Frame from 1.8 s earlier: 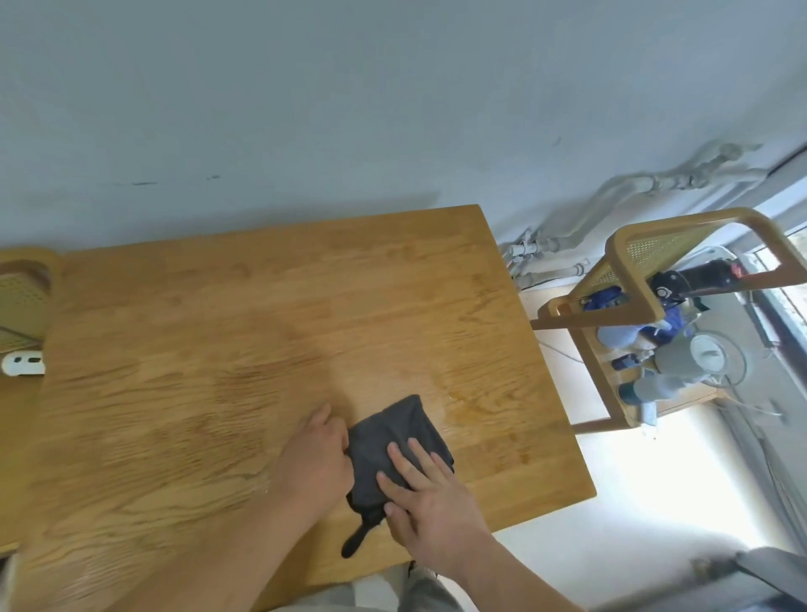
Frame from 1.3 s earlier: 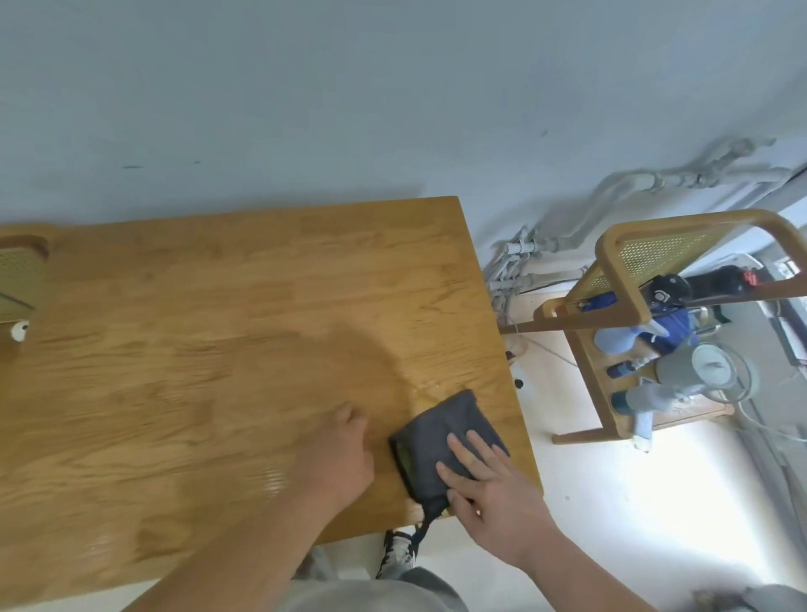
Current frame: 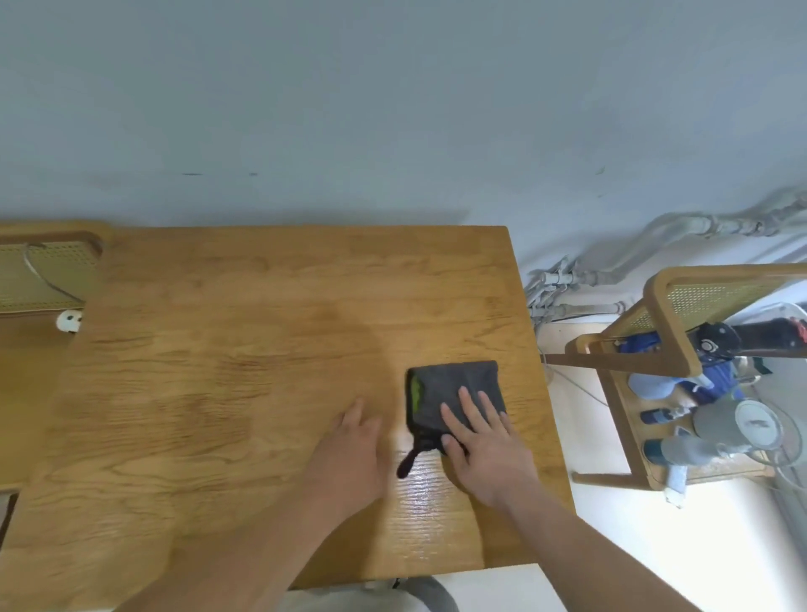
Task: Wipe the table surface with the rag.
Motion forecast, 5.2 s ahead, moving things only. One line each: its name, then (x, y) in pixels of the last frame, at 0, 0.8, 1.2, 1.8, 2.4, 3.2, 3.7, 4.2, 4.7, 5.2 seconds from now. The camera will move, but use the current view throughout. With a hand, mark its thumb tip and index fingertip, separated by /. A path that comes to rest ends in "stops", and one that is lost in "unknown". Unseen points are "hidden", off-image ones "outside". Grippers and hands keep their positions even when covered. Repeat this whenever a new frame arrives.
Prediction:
dark gray rag: (454, 401) (461, 397) (482, 405) (533, 474) (482, 534) (493, 425) (471, 345) (480, 255) (493, 229) (491, 268)
left hand: (381, 451)/(383, 418) (465, 425)/(477, 388) (488, 438)/(507, 393) (525, 507)/(556, 479) (479, 557)/(495, 524) (508, 443)/(501, 408) (474, 371)/(489, 333) (493, 271)/(492, 250) (499, 246)/(501, 228) (501, 290)/(502, 266)
right hand: (452, 430)/(450, 399) (536, 364)/(533, 375) (529, 366)/(541, 386) (584, 428)/(578, 449) (571, 481)/(561, 496) (563, 412)/(562, 433) (529, 314)/(525, 321) (527, 315)/(529, 313) (528, 314)/(521, 320) (528, 313)/(525, 324)

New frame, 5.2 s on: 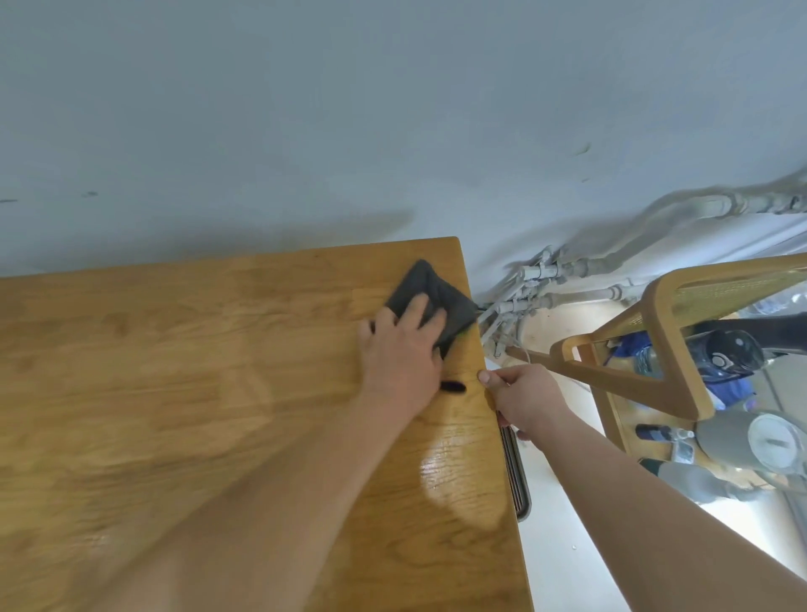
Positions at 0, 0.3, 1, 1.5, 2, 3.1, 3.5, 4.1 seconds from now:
dark gray rag: (429, 310) (448, 406) (424, 421) (418, 284) (421, 259) (488, 452) (487, 546) outside
left hand: (442, 344)/(444, 305) (452, 448)/(460, 412) (434, 453)/(445, 400) (434, 318)/(448, 277) (440, 292)/(453, 257) (497, 507)/(524, 461) (503, 608)/(527, 548) outside
right hand: (481, 369)/(478, 384) (517, 433)/(494, 432) (482, 393)/(496, 378) (467, 363)/(488, 370) (468, 364)/(488, 384) (547, 519)/(533, 543) outside outside

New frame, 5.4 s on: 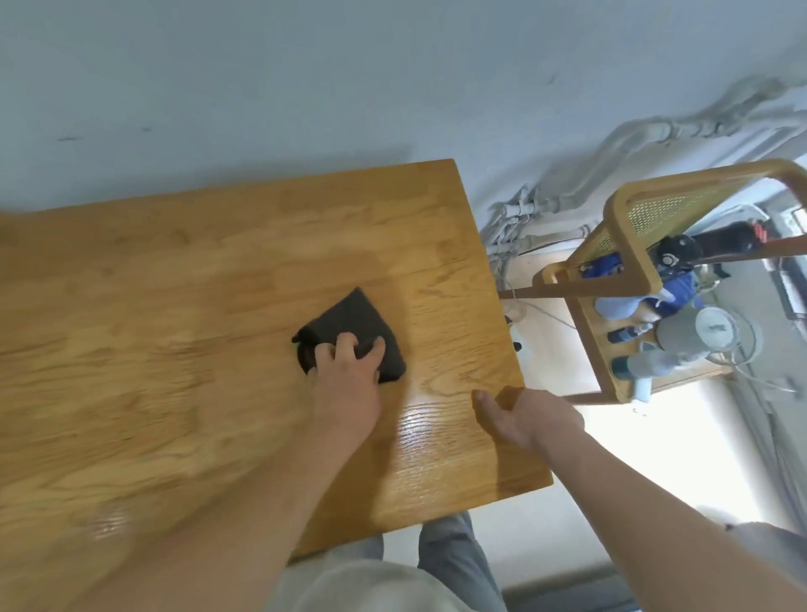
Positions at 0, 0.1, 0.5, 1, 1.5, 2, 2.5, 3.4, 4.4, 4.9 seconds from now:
dark gray rag: (351, 337) (385, 359) (386, 351) (376, 325) (336, 370) (340, 279) (360, 189) (313, 226) (331, 408) (252, 514)
left hand: (375, 366)/(379, 334) (406, 394)/(415, 353) (381, 381)/(397, 355) (289, 357)/(265, 292) (287, 353)/(267, 293) (287, 355)/(266, 292) (284, 352)/(264, 289) (283, 353)/(263, 292) (246, 456)/(258, 398) (171, 477)/(201, 428)
right hand: (477, 389)/(506, 419) (485, 383)/(516, 420) (401, 381)/(405, 352) (360, 349)/(362, 317) (330, 413)/(320, 373) (321, 314)/(325, 278) (342, 211)/(353, 185) (301, 258)/(302, 226) (310, 454)/(313, 401) (178, 577)/(230, 527)

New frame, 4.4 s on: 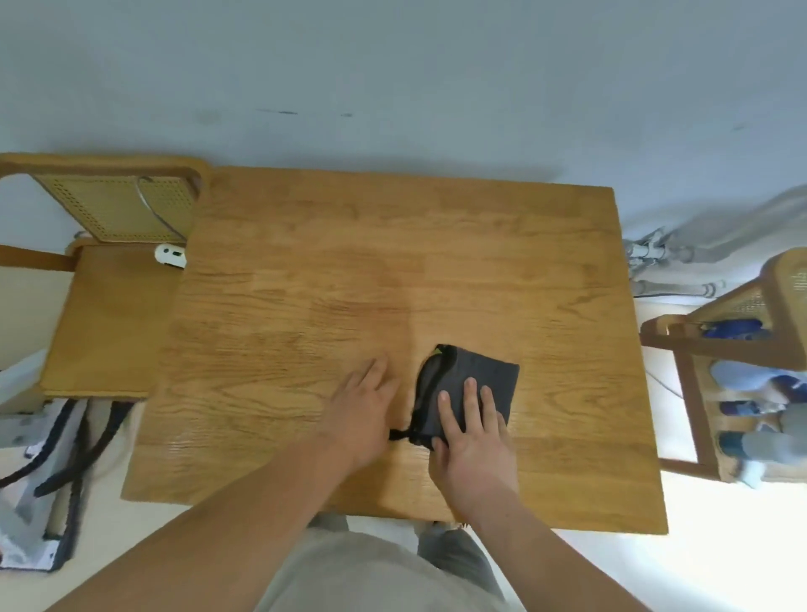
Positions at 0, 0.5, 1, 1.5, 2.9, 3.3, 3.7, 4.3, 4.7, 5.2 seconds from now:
dark gray rag: (464, 394) (370, 467) (379, 390) (372, 359) (423, 306) (371, 291) (413, 205) (429, 191) (376, 207) (354, 197)
left hand: (382, 414)/(399, 366) (318, 412)/(346, 378) (265, 381)/(298, 338) (257, 368)/(282, 323) (302, 341)/(311, 268) (302, 343)/(310, 264) (298, 338)/(309, 262) stops
right hand: (438, 429)/(447, 383) (306, 499)/(346, 473) (340, 410)/(366, 376) (340, 379)/(360, 346) (397, 325)/(413, 296) (350, 317)/(357, 286) (388, 228)/(400, 205) (404, 214)/(419, 190) (377, 229)/(366, 206) (332, 222)/(343, 195)

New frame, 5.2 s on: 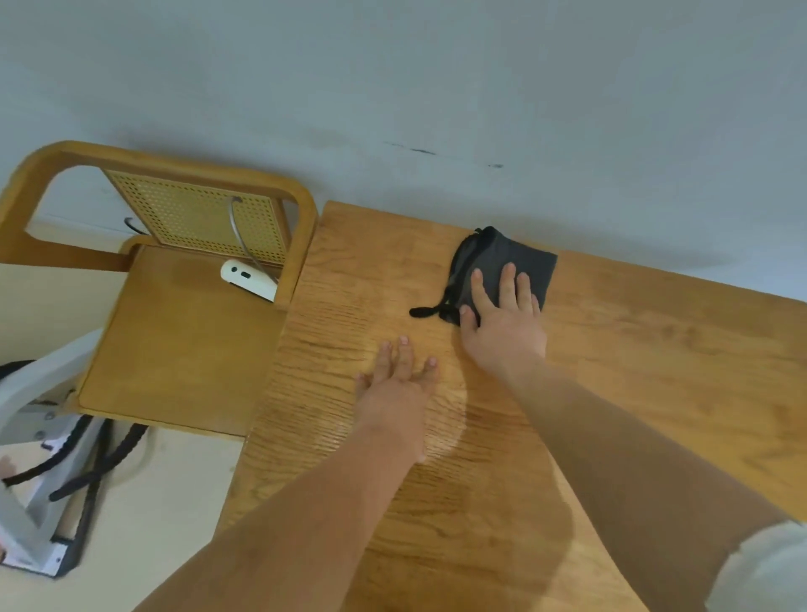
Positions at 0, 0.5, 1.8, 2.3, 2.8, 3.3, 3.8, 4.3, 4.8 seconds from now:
dark gray rag: (499, 278) (410, 371) (331, 253) (283, 388) (367, 340) (416, 385) (433, 511) (296, 597) (232, 578)
left hand: (410, 450)/(431, 351) (309, 403)/(313, 302) (307, 394)/(274, 304) (284, 438)/(292, 375) (396, 374)/(381, 324) (435, 419)/(422, 369) (433, 568)/(432, 497) outside/(293, 586) outside/(242, 560)
right hand: (468, 305)/(482, 269) (376, 407)/(393, 361) (303, 286)/(316, 249) (285, 448)/(280, 389) (467, 434)/(467, 409) (550, 482)/(539, 459) (520, 541)/(507, 509) outside/(362, 577) (285, 611)/(297, 565)

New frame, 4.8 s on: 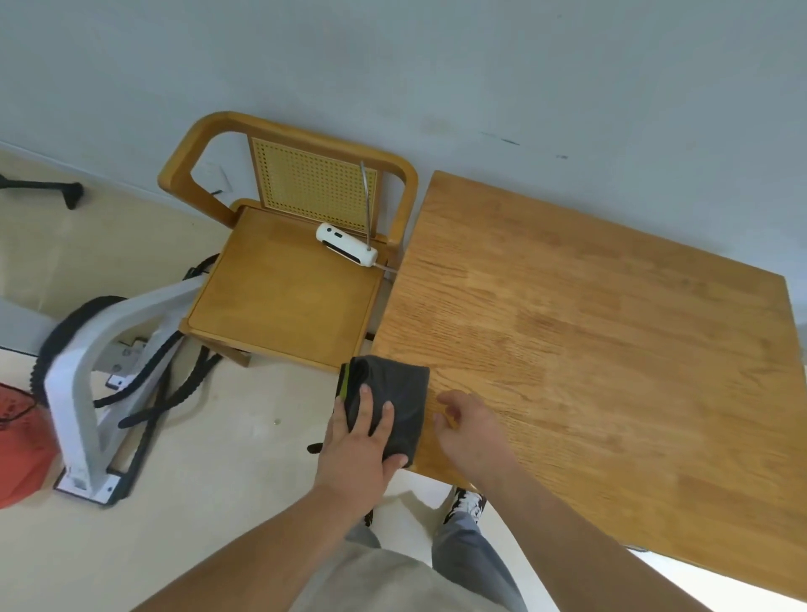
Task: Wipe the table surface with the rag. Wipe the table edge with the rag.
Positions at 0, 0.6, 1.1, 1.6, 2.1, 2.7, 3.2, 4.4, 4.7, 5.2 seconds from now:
dark gray rag: (383, 406) (430, 284) (441, 431) (554, 358) (595, 284) (566, 154) (520, 146) (406, 237) (433, 174) (408, 229)
left hand: (405, 449)/(388, 397) (446, 317)/(436, 281) (441, 466)/(448, 447) (555, 368)/(562, 330) (541, 232)/(624, 179) (488, 147)/(505, 155) (484, 155)/(493, 160) (418, 231)/(417, 238) (442, 170)/(439, 169) (424, 217)/(426, 233)
right hand: (438, 411)/(437, 393) (495, 384)/(493, 370) (475, 421)/(475, 427) (565, 326)/(516, 346) (595, 259)/(548, 259) (566, 80)/(530, 135) (547, 158)/(547, 129) (440, 251)/(458, 188) stops

